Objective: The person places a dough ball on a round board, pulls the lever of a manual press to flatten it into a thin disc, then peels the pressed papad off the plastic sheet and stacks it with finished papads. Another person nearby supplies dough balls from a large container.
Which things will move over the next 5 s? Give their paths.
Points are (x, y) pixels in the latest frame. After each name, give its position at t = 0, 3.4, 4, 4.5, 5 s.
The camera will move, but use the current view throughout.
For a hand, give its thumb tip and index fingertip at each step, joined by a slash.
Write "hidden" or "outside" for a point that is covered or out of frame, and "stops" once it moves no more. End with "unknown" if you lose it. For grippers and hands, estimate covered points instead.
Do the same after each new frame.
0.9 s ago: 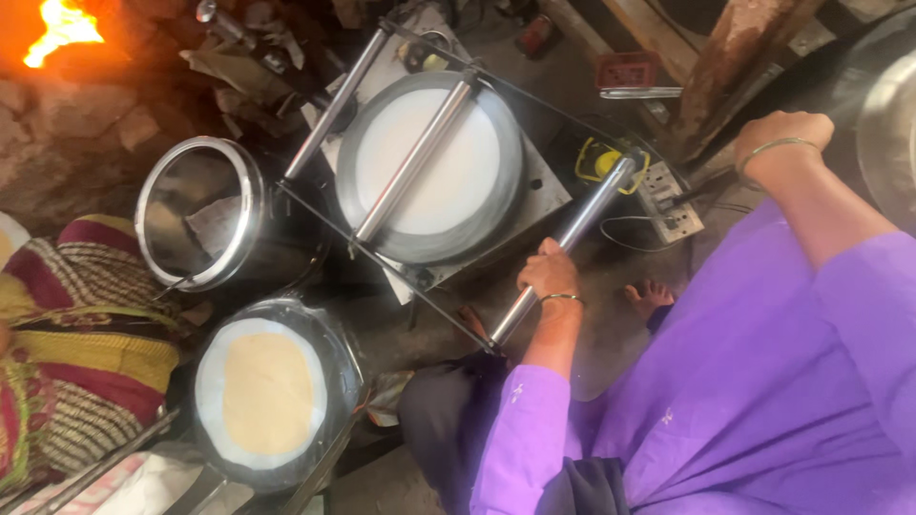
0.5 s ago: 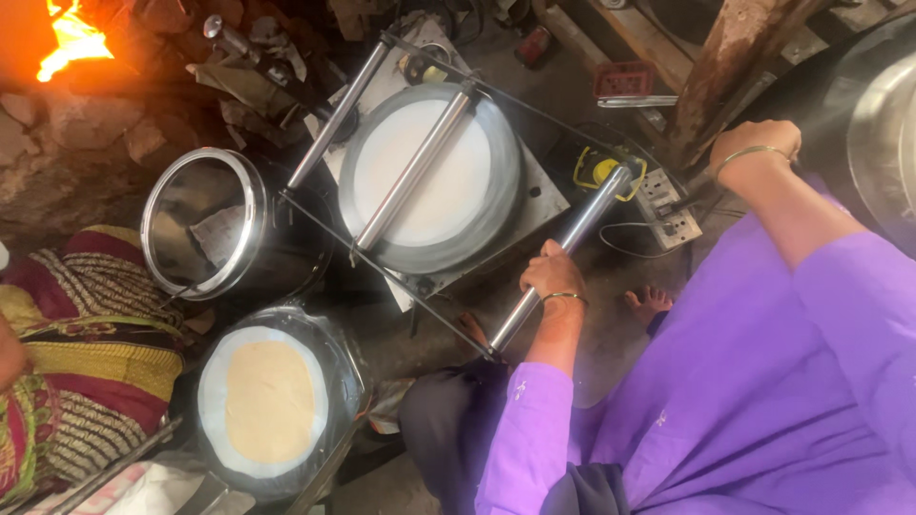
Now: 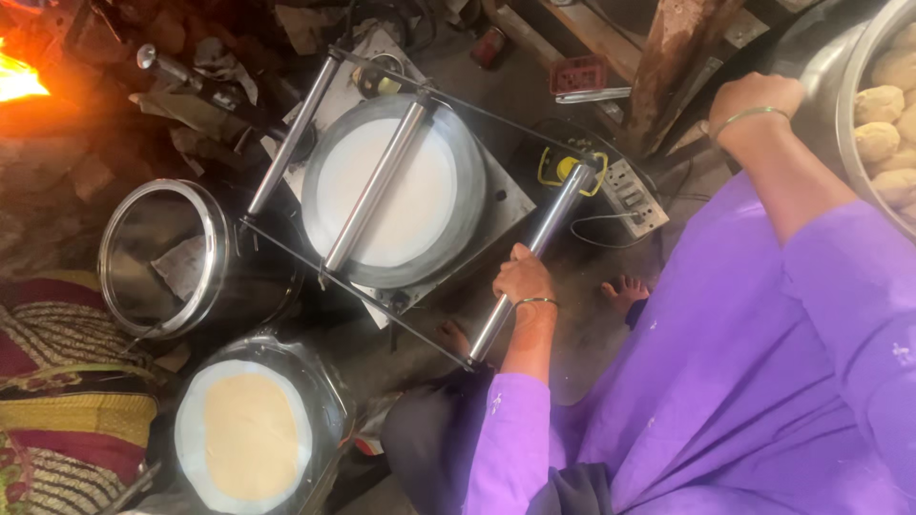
steel roller press lever: (376, 186) hidden (176, 76) stops
round translucent plastic sheet: (386, 192) (365, 171) (380, 181) stops
round translucent plastic sheet: hidden (416, 134) (416, 134) (416, 134) (388, 173)
thin pressed papad: (392, 195) (392, 195) (392, 195) (392, 195) (393, 174)
right hand: (728, 105)/(733, 108) (422, 185)/(420, 179) (437, 180)/(436, 167) (427, 183)/(431, 175) (422, 182)/(426, 164)

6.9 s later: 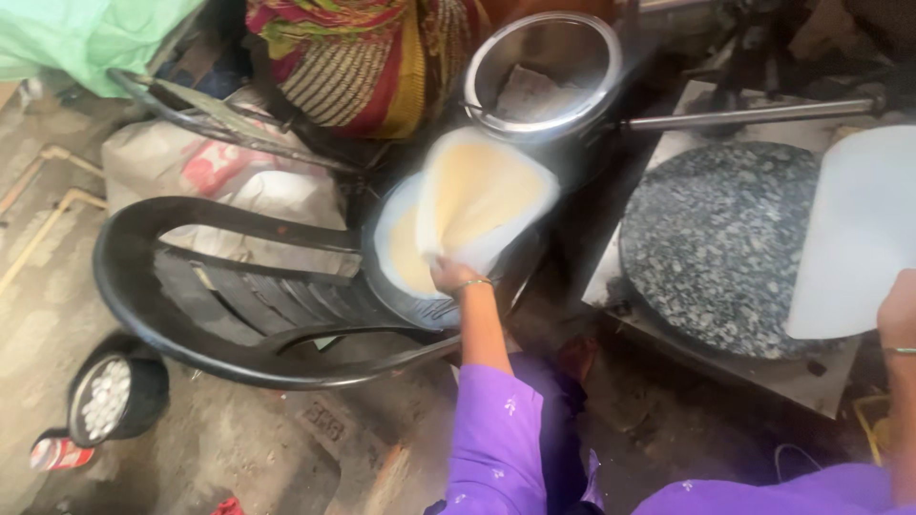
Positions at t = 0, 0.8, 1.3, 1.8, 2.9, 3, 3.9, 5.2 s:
round translucent plastic sheet: (876, 229) (745, 230) (751, 250) (737, 258) stops
round translucent plastic sheet: (484, 203) (434, 233) stops
thin pressed papad: (479, 193) (426, 228) stops
left hand: (439, 243)/(444, 241) (663, 282)/(658, 279) (675, 289)/(672, 283) (674, 287)/(670, 281) (660, 274)/(663, 271) (654, 269)/(658, 268) (686, 326)/(689, 328) (704, 418)/(708, 416)
right hand: (885, 294)/(898, 239) (797, 279)/(839, 238) (826, 299)/(857, 269) (839, 152)/(847, 152) (692, 220)/(706, 183) (666, 256)/(684, 217) unknown

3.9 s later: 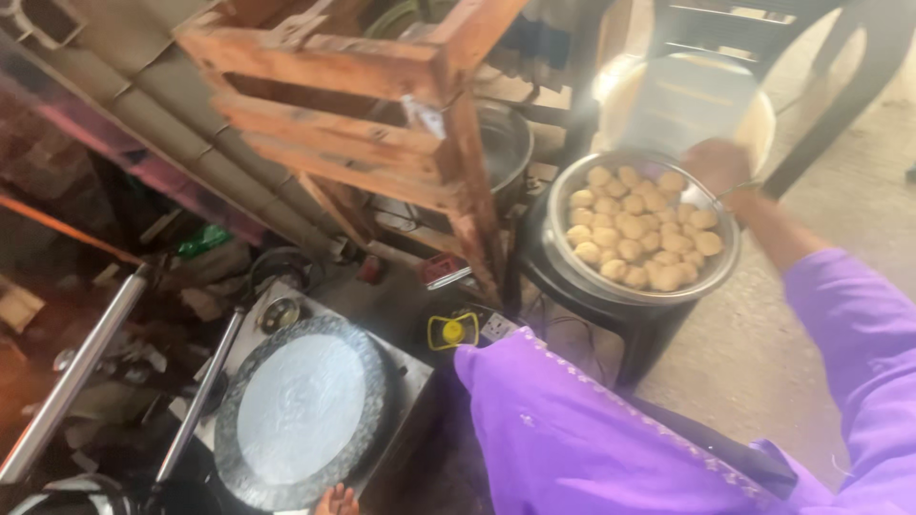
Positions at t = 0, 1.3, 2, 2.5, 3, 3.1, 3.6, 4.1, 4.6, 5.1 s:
round translucent plastic sheet: (680, 122) (691, 114) (683, 110) (683, 114) (612, 269) (602, 270) (602, 275) (547, 269) (440, 282) (241, 469)
dough ball: hidden hidden hidden hidden hidden hidden hidden (671, 239) (674, 232) (550, 223)
left hand: (329, 454)/(337, 449) (391, 454)/(393, 450) (389, 460)/(392, 456) (450, 391)/(445, 386) (596, 312)/(572, 293) (563, 318)/(563, 315) (565, 331)/(562, 322) (533, 329)/(528, 317) (461, 380)/(440, 377) outside/(287, 501)
right hand: (675, 152)/(681, 150) (729, 97)/(739, 78) (669, 148)/(671, 146) (725, 107)/(733, 107) (562, 298)/(572, 293) (566, 317)/(557, 278) (574, 321)/(541, 270) (675, 244)/(682, 241) (670, 227)/(673, 215) (554, 220)/(543, 218)

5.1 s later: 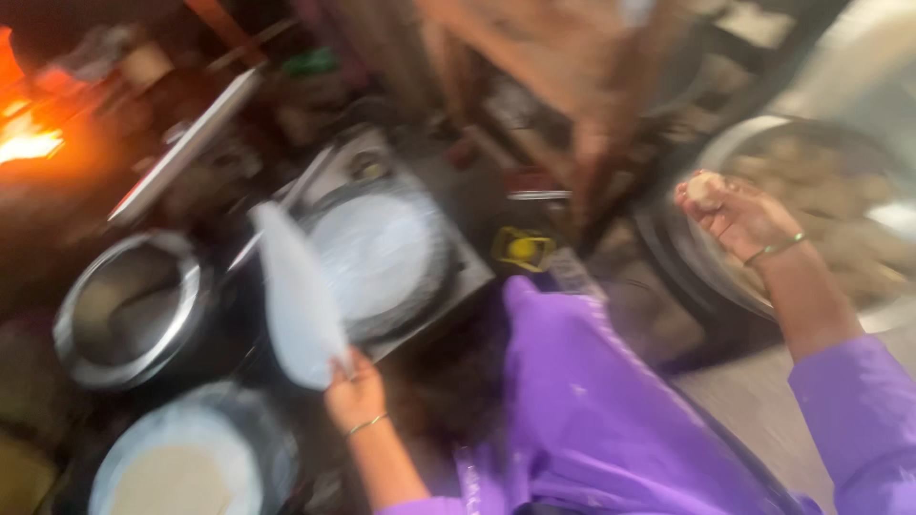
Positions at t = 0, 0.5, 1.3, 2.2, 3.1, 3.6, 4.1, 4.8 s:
round translucent plastic sheet: (301, 298) (286, 297) (289, 317) (278, 322) (271, 327) (268, 322) (243, 266) (354, 236)
dough ball: (704, 187) (381, 236) (361, 248) stops
left hand: (324, 354)/(330, 339) (306, 350)/(307, 337) (306, 353)/(306, 345) (295, 352)/(298, 343) (290, 354)/(288, 347) (285, 348)/(290, 340) (322, 320)/(294, 290) (408, 285)/(369, 259)
right hand: (712, 186)/(698, 178) (378, 242)/(365, 227) (353, 257)/(329, 233) (333, 249)/(328, 225) (342, 251)/(340, 223) (317, 251)/(318, 228) (337, 227)/(356, 212) (447, 226)/(433, 248)

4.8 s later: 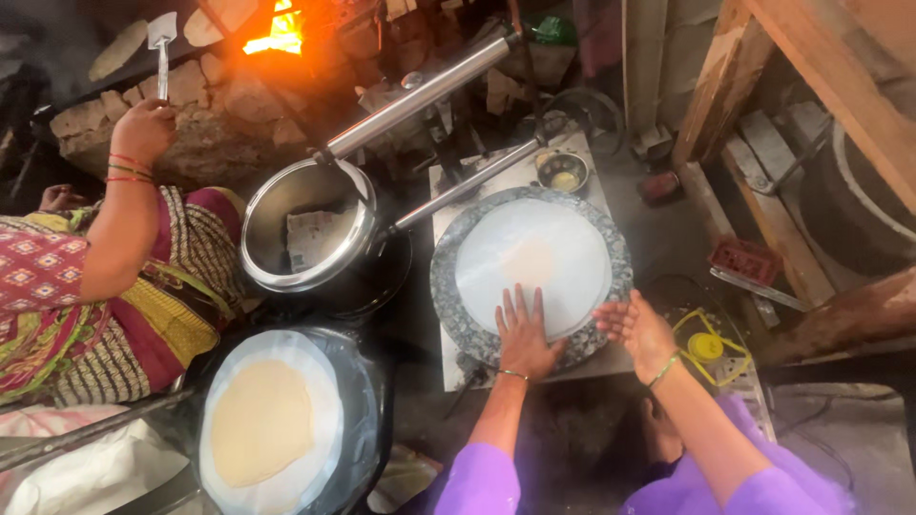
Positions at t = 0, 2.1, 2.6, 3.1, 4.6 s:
steel roller press lever: (419, 97) hidden hidden (458, 144) (512, 275)
right hand: (636, 294)/(606, 309) (572, 324)/(570, 337) (571, 316)/(571, 329) (623, 288)/(622, 301) (899, 359)/outside

